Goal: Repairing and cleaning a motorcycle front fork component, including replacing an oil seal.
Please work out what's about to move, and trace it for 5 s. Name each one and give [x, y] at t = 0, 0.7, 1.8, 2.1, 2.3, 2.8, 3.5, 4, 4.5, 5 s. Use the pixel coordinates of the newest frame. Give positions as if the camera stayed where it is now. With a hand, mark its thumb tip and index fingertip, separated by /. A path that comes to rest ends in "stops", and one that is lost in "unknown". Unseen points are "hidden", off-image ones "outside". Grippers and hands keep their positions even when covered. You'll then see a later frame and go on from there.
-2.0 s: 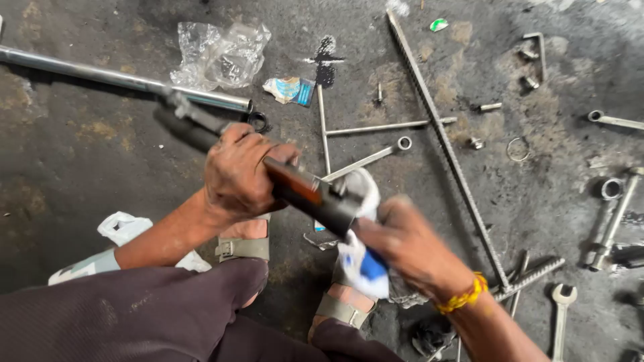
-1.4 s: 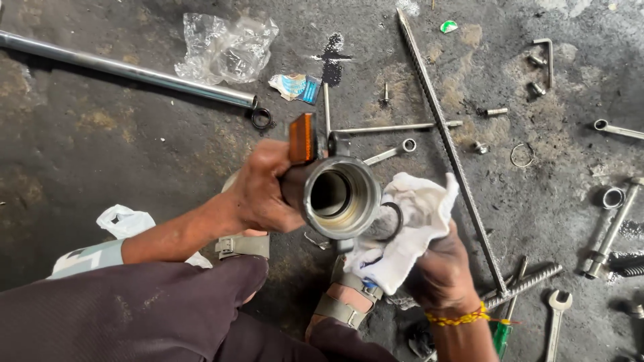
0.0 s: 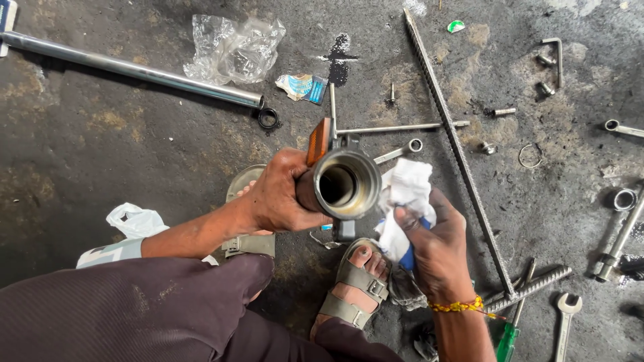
black fork outer tube with orange reflector: [330, 184] [327, 181] [332, 185] [328, 172] [332, 173] [310, 156] [331, 187] [315, 172] [339, 201] [333, 183]
white and blue cloth: [406, 209] [392, 212] [404, 215] [373, 218] [364, 225] [347, 207] [352, 226] [351, 204] [490, 207] [383, 159]
left hand: [340, 218]/[341, 192] [335, 216]/[338, 190] [336, 220]/[339, 192] [346, 214]/[348, 180] [347, 216]/[350, 180] [340, 205]/[337, 180] [346, 233]/[355, 193] [332, 229]/[342, 195] [337, 218]/[340, 192] [328, 205]/[323, 181]
right hand: [396, 210]/[399, 187] [392, 205]/[393, 186] [436, 191]/[410, 199] [382, 210]/[373, 201] [372, 210]/[361, 206] [416, 192]/[419, 182] [423, 217]/[424, 215] [350, 226]/[385, 166] [569, 196]/[507, 180] [353, 242]/[383, 202]

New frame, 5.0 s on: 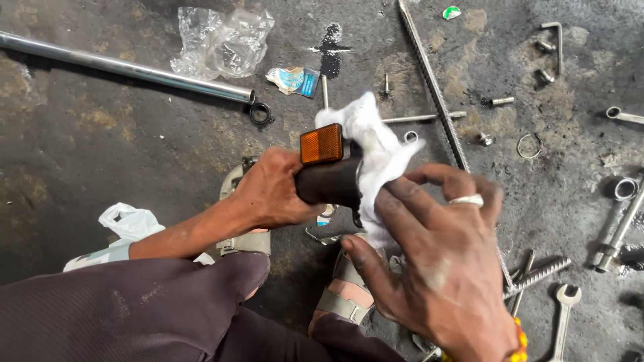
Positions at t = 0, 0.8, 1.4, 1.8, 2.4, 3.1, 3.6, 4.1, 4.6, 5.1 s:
black fork outer tube with orange reflector: [327, 181] [307, 171] [291, 164] [249, 134] [289, 171] [310, 204] [309, 203] [300, 195] [337, 190] [431, 254]
white and blue cloth: [374, 156] [321, 215] [421, 187] [334, 268] [332, 258] [348, 254] [375, 247] [375, 247] [430, 198] [401, 186]
left hand: [323, 203]/[317, 179] [280, 242]/[293, 217] [291, 169]/[275, 160] [283, 164]/[277, 133] [303, 195]/[292, 176] [318, 226]/[321, 196] [321, 230]/[325, 197] [319, 213]/[321, 193] [367, 248]/[400, 186] [400, 281]/[438, 228]
right hand: [345, 242]/[374, 200] [368, 267]/[338, 263] [457, 184]/[432, 170] [318, 226]/[323, 216] [328, 221]/[332, 208] [337, 255]/[358, 230] [329, 258]/[335, 198] [396, 209]/[413, 185] [397, 216]/[399, 195] [380, 257]/[463, 217]

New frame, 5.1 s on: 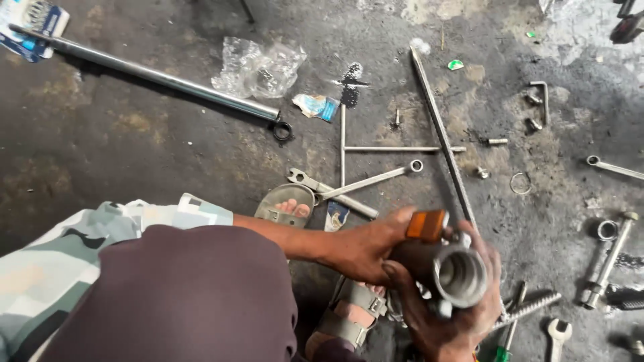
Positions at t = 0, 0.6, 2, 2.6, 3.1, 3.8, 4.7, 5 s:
black fork outer tube with orange reflector: [433, 261] [472, 257] [475, 251] [485, 250] [486, 247] [490, 245] [487, 236] [490, 237]
white and blue cloth: [411, 198] [386, 190] [239, 153] [261, 182] [237, 102] [277, 128] [358, 169] [362, 182]
left hand: [403, 286]/[437, 240] [382, 223]/[377, 202] [232, 144]/[227, 126] [239, 184]/[247, 179] [226, 98]/[226, 91] [275, 149]/[278, 133] [351, 145]/[356, 144] [356, 161]/[364, 170]
right hand: [389, 262]/[463, 227] [457, 264]/[535, 261] [456, 256]/[531, 275] [465, 256]/[544, 279] [465, 252]/[543, 280] [472, 247]/[559, 280] [464, 238]/[546, 269] [466, 241]/[547, 274]

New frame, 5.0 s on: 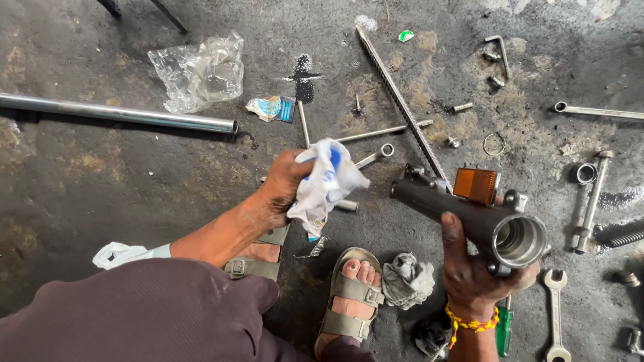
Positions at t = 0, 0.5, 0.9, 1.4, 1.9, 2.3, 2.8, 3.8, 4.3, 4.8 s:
white and blue cloth: [324, 183] [337, 186] [335, 188] [317, 188] [333, 197] [315, 198] [336, 197] [328, 200] [320, 208] [321, 207]
black rubber oil seal: hidden [345, 177] hidden hidden hidden hidden hidden [331, 191] stops
left hand: [323, 161]/[334, 168] [344, 175]/[347, 183] [342, 173]/[355, 166] [339, 179]/[352, 178] [336, 192]/[351, 189] [304, 221]/[336, 194] [334, 206]/[364, 173] [321, 150]/[327, 185] [336, 169]/[337, 190] [334, 175]/[350, 179]

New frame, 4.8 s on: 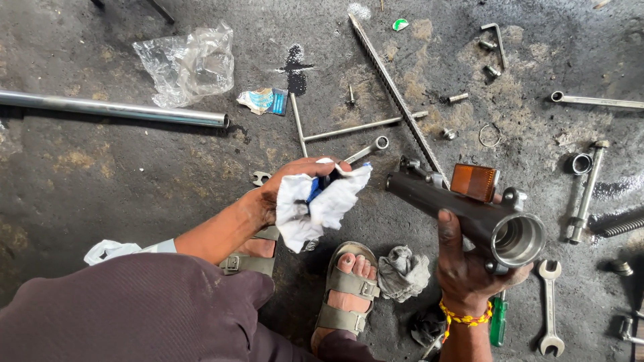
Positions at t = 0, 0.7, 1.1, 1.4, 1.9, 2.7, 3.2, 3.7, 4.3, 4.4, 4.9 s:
white and blue cloth: [317, 201] [316, 194] [316, 196] [318, 200] [323, 197] [317, 201] [306, 204] [323, 189] [315, 169] [315, 167] [324, 176]
black rubber oil seal: [326, 181] [322, 167] [322, 167] [322, 173] [329, 180] hidden hidden [322, 183] [316, 160] [317, 159] hidden
left hand: [330, 168]/[346, 172] [312, 135]/[327, 171] [314, 148]/[321, 167] [341, 195]/[336, 177] [313, 138]/[347, 170] [326, 149]/[344, 173] [321, 148]/[308, 178] [320, 167]/[330, 157] [311, 158]/[312, 144] [308, 154]/[307, 139] [328, 162]/[327, 158]
right hand: [444, 222]/[529, 246] [446, 224]/[525, 240] [449, 224]/[527, 246] [450, 225]/[534, 245] [451, 222]/[536, 232] [452, 220]/[518, 218] [451, 222]/[532, 230] [446, 225]/[525, 242] [443, 222]/[531, 253] [446, 222]/[533, 253] [447, 224]/[546, 254]

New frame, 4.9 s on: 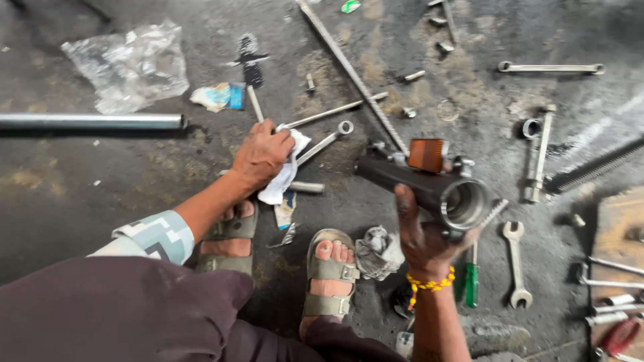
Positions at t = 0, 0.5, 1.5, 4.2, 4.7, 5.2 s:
black fork outer tube with orange reflector: [421, 186] [418, 195] [441, 191] hidden hidden hidden
white and blue cloth: [284, 166] [278, 173] [281, 148] stops
white plastic bag: hidden hidden hidden [133, 298] [90, 295] [73, 243]
new oil seal in small packet: hidden hidden hidden hidden [45, 289] outside
left hand: [286, 151]/[286, 147] [287, 138]/[288, 129] [425, 221]/[456, 168] [154, 315]/[153, 311] [52, 296]/[48, 288] [10, 180]/outside
right hand: [402, 195]/[486, 208] [394, 203]/[458, 204] [351, 207]/[350, 187] unknown

